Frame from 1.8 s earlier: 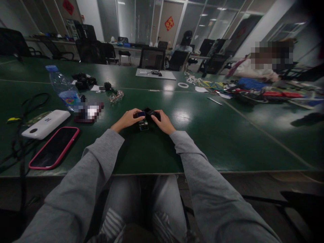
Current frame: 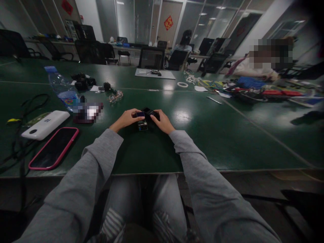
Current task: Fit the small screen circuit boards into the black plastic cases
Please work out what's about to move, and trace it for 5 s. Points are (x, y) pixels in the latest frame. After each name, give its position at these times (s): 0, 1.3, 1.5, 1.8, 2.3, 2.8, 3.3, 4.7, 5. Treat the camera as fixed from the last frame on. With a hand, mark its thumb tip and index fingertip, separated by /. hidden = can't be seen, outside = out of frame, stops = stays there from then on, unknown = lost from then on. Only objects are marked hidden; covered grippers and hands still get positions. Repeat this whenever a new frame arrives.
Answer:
left hand: (144, 119)/(142, 113) (143, 119)/(143, 113) (143, 119)/(142, 113) (143, 119)/(142, 113) (143, 119)/(142, 113) (139, 113)/(136, 106) (141, 128)/(137, 104) (138, 115)/(137, 109) (137, 117)/(138, 111)

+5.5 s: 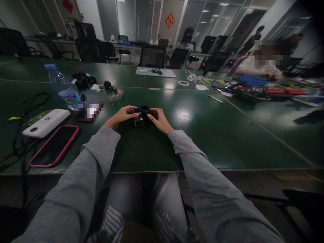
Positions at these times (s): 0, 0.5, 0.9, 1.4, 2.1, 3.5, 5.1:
circuit board with small blue screen: (138, 117) (139, 117) (139, 114) (137, 114) (141, 118) (273, 135) (273, 135)
left hand: (138, 116)/(138, 109) (140, 117)/(138, 109) (140, 115)/(139, 104) (139, 113)/(136, 104) (141, 116)/(138, 110) (134, 104)/(138, 111) (132, 103)/(138, 111)
right hand: (149, 116)/(151, 110) (150, 120)/(151, 109) (155, 116)/(154, 101) (155, 115)/(154, 101) (153, 117)/(155, 108) (151, 113)/(155, 105) (217, 114)/(218, 107)

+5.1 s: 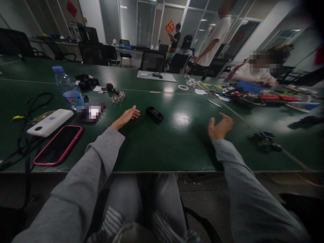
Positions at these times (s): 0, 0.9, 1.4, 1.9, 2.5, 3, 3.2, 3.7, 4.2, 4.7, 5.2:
black plastic case: (154, 115) (214, 123) hidden hidden hidden hidden hidden hidden hidden hidden hidden
green circuit board with black screen module: hidden hidden hidden (246, 128) (148, 116) (147, 116) (147, 116) (148, 116) (151, 113) (150, 113) (147, 114)
left hand: (135, 105)/(140, 113) (136, 108)/(140, 113) (137, 108)/(140, 114) (138, 109)/(140, 114) (134, 105)/(137, 108) (140, 109)/(141, 111) (143, 112)/(143, 112) (144, 113)/(141, 109) (147, 110)/(143, 100) (146, 109)/(146, 105) (145, 109)/(144, 106)
right hand: (215, 118)/(217, 111) (210, 128)/(219, 117) unknown

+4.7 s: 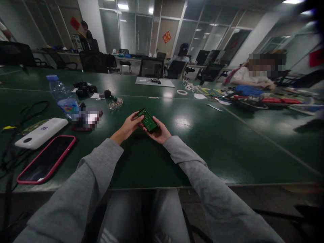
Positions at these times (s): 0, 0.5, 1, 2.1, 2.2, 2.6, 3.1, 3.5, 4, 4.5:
green circuit board with black screen module: (148, 121) (145, 122) (146, 119) (155, 118) (154, 118) (148, 119) (143, 118) stops
left hand: (143, 117)/(143, 113) (142, 118)/(142, 114) (143, 119)/(141, 113) (151, 123)/(152, 119) (152, 123)/(152, 120) (149, 121)/(150, 119) (146, 122)/(144, 117) (145, 123)/(143, 116) stops
right hand: (152, 116)/(147, 119) (144, 125)/(144, 121) (147, 123)/(148, 119) (150, 123)/(157, 116) (150, 123)/(157, 115) (146, 125)/(152, 112) (143, 126)/(148, 115) (145, 125)/(148, 117) stops

